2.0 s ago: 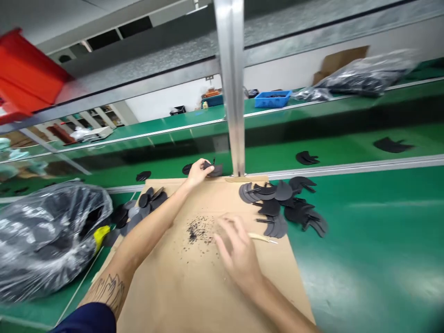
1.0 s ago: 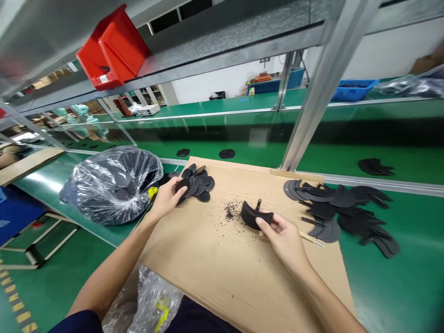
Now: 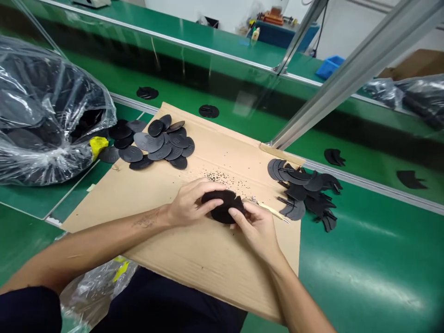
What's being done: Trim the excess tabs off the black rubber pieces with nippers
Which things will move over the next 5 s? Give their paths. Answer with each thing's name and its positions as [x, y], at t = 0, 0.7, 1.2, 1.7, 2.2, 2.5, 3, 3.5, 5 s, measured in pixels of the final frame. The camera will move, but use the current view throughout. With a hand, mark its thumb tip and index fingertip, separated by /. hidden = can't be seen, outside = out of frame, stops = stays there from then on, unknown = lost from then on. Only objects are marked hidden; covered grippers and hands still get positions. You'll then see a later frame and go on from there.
nippers with cream handles: [268, 208] [268, 208] [268, 208] [268, 208] [268, 208] [268, 208] [268, 208] [268, 208] [274, 193]
curved black rubber piece with tabs: [226, 212] [226, 208] [232, 204] [235, 198] [229, 203] [225, 207] [224, 211] [227, 209] [208, 195]
oval black rubber piece: [219, 199] [220, 198] [221, 197] [224, 198] [211, 180] [217, 187] [221, 198] [216, 206] [211, 186]
left hand: [222, 198]/[227, 187] [223, 200]/[230, 187] [224, 207]/[227, 201] [219, 200]/[222, 193] [206, 181]/[197, 170] [209, 188]/[217, 177] [217, 197]/[228, 182] [224, 211]/[233, 185] [216, 184]/[219, 179]
right hand: [229, 206]/[233, 220] [227, 208]/[231, 216] [230, 207]/[228, 208] [236, 202]/[233, 206] [232, 203]/[233, 206] [227, 206]/[229, 208] [226, 212]/[225, 210] [228, 212]/[223, 210] [276, 188]/[255, 179]

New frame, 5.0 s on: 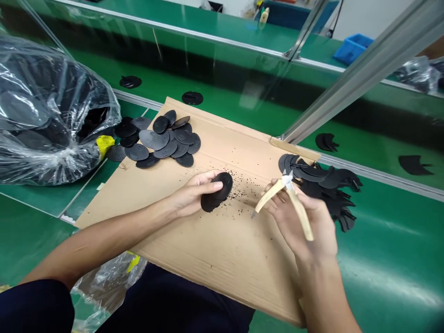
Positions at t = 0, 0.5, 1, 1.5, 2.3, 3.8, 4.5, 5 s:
nippers with cream handles: [286, 191] [271, 195] [251, 210] [252, 211] [253, 205] [249, 208] [248, 205] [249, 203]
curved black rubber piece with tabs: [216, 195] [216, 204] [214, 202] [214, 203] [214, 206] [217, 191] [218, 193] [223, 193]
oval black rubber piece: [219, 186] [220, 194] [220, 193] [220, 194] [217, 196] [215, 184] [216, 186] [219, 185]
left hand: [225, 184]/[227, 178] [224, 195]/[230, 186] [225, 194]/[236, 184] [224, 196]/[237, 185] [225, 201]/[227, 192] [225, 183]/[225, 178] [227, 184]/[227, 180] [225, 182]/[226, 175]
right hand: [290, 189]/[266, 178] [270, 195]/[251, 181] [242, 214]/[237, 190] [244, 215]/[239, 196] [249, 205]/[245, 191] [241, 204]/[241, 193] [241, 204]/[240, 193] [250, 204]/[242, 193]

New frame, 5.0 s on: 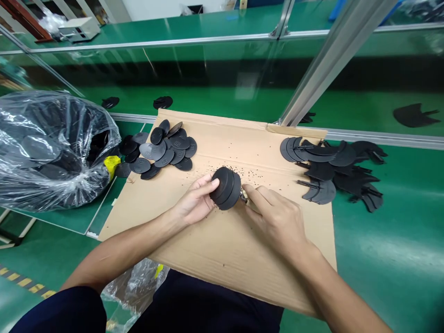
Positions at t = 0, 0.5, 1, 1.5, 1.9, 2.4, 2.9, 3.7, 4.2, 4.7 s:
nippers with cream handles: [245, 196] [251, 188] [269, 199] [251, 216] [264, 200] [250, 202] [258, 201] [284, 188] [280, 190] [258, 205]
curved black rubber piece with tabs: [228, 191] [228, 215] [232, 192] [232, 197] [235, 139] [214, 114] [199, 108] stops
oval black rubber piece: [222, 184] [224, 200] [221, 185] [229, 193] [225, 140] [212, 112] [198, 106] stops
curved black rubber piece with tabs: [307, 117] [307, 117] [307, 117] [307, 117] [307, 117] [307, 117] [291, 109] [251, 194] [249, 196] [232, 216]
oval black rubber piece: hidden hidden hidden hidden hidden hidden hidden hidden [184, 171] [228, 199]
left hand: [221, 179]/[222, 172] [231, 200]/[239, 183] [229, 189]/[223, 183] [243, 190]/[246, 189] [239, 134]/[240, 134] [238, 105]/[237, 104] [286, 103]/[279, 98] [174, 172]/[174, 168] [175, 176]/[180, 169] [229, 192]/[236, 186]
right hand: [251, 198]/[242, 188] [257, 192]/[253, 179] [255, 195]/[254, 188] [263, 207]/[252, 211] [266, 201]/[259, 185] [256, 207]/[252, 192] [261, 203]/[255, 189] [259, 189]/[270, 194] [260, 190]/[267, 191] [241, 206]/[250, 210]

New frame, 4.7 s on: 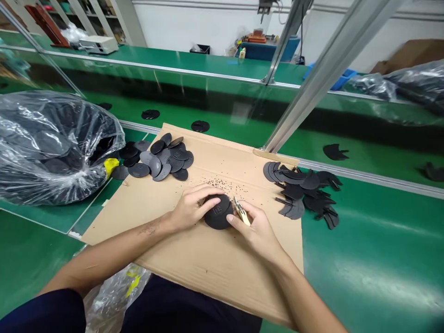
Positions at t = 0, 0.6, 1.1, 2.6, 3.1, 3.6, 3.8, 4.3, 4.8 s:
nippers with cream handles: [241, 212] [241, 214] [241, 213] [241, 225] [240, 222] [256, 210] [236, 217] [229, 219] [232, 218]
curved black rubber piece with tabs: [219, 217] [216, 219] [216, 217] [224, 213] [222, 209] [211, 206] [210, 212] [209, 221] [210, 222]
oval black rubber piece: [216, 205] [215, 208] [215, 208] [213, 211] [212, 208] [206, 201] [205, 205] [205, 213] [207, 213]
left hand: [218, 200]/[224, 195] [215, 200]/[225, 195] [218, 206]/[226, 192] [221, 216]/[227, 208] [221, 214]/[227, 205] [216, 206]/[217, 198] [216, 213]/[218, 206] [215, 222]/[219, 216] [216, 219]/[218, 216]
right hand: [227, 211]/[234, 217] [225, 213]/[230, 216] [225, 211]/[231, 215] [230, 219]/[222, 214] [228, 217]/[222, 215] [240, 204]/[240, 205] [235, 212]/[229, 209] [234, 213]/[227, 214] [241, 211]/[231, 215]

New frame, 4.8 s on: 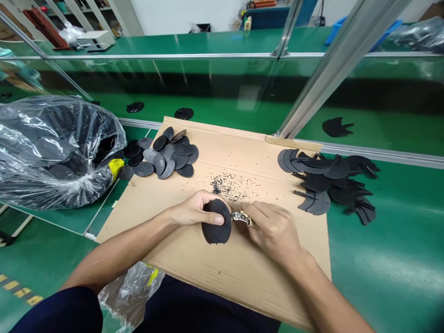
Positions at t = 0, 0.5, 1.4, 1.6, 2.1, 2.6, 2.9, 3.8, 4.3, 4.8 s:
nippers with cream handles: [243, 217] [248, 203] [233, 202] [233, 203] [236, 203] [247, 196] [254, 198] [251, 213] [249, 210] [248, 214]
curved black rubber piece with tabs: [217, 226] [217, 220] [217, 194] [216, 195] [220, 199] [228, 221] [230, 200] [236, 194] [217, 124] [204, 119]
oval black rubber piece: [215, 214] [216, 208] [215, 191] [215, 192] [219, 195] [225, 206] [220, 192] [230, 192] [211, 122] [203, 118]
curved black rubber piece with tabs: [336, 127] [336, 127] [336, 127] [336, 127] [336, 127] [336, 127] [336, 127] [336, 127] [336, 127] [353, 128]
left hand: [224, 222]/[228, 216] [230, 216]/[236, 197] [220, 188]/[223, 182] [220, 189]/[223, 184] [223, 190]/[222, 188] [229, 201]/[235, 191] [223, 189]/[223, 185] [238, 183]/[242, 185] [225, 111]/[227, 113] [310, 132]/[309, 118]
right hand: [253, 210]/[242, 214] [264, 202]/[251, 196] [237, 200]/[239, 202] [243, 199]/[240, 201] [247, 197]/[241, 200] [260, 194]/[253, 191] [256, 194]/[253, 189] [261, 206]/[246, 199] [259, 210]/[251, 203] [256, 212]/[253, 206]

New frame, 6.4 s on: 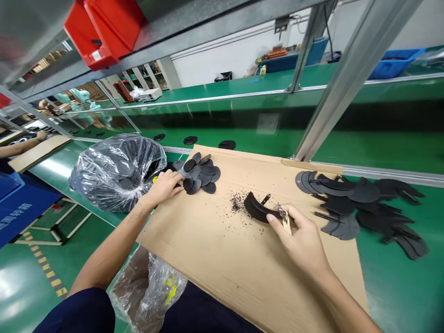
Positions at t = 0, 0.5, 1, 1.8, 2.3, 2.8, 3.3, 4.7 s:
nippers with cream handles: [285, 220] [285, 221] [281, 223] [272, 231] [265, 235] [266, 239] [266, 240] [259, 234]
curved black rubber piece with tabs: [259, 210] [262, 211] [255, 219] [247, 226] [246, 223] [244, 228] [244, 229] [235, 232]
oval black rubber piece: hidden [170, 187] [239, 199] [244, 219] [238, 222] [235, 226] [235, 228] [233, 223]
left hand: [180, 186]/[181, 182] [174, 188]/[170, 188] [239, 200]/[234, 186] [243, 218]/[244, 209] [248, 227]/[254, 220] [247, 233]/[252, 225] [248, 234]/[251, 228] [238, 227]/[242, 226]
right hand: [270, 212]/[275, 219] [270, 213]/[276, 219] [265, 217]/[278, 228] [256, 225]/[266, 235] [256, 230]/[252, 229] [255, 235]/[249, 232] [256, 235]/[250, 233] [255, 229]/[249, 220]

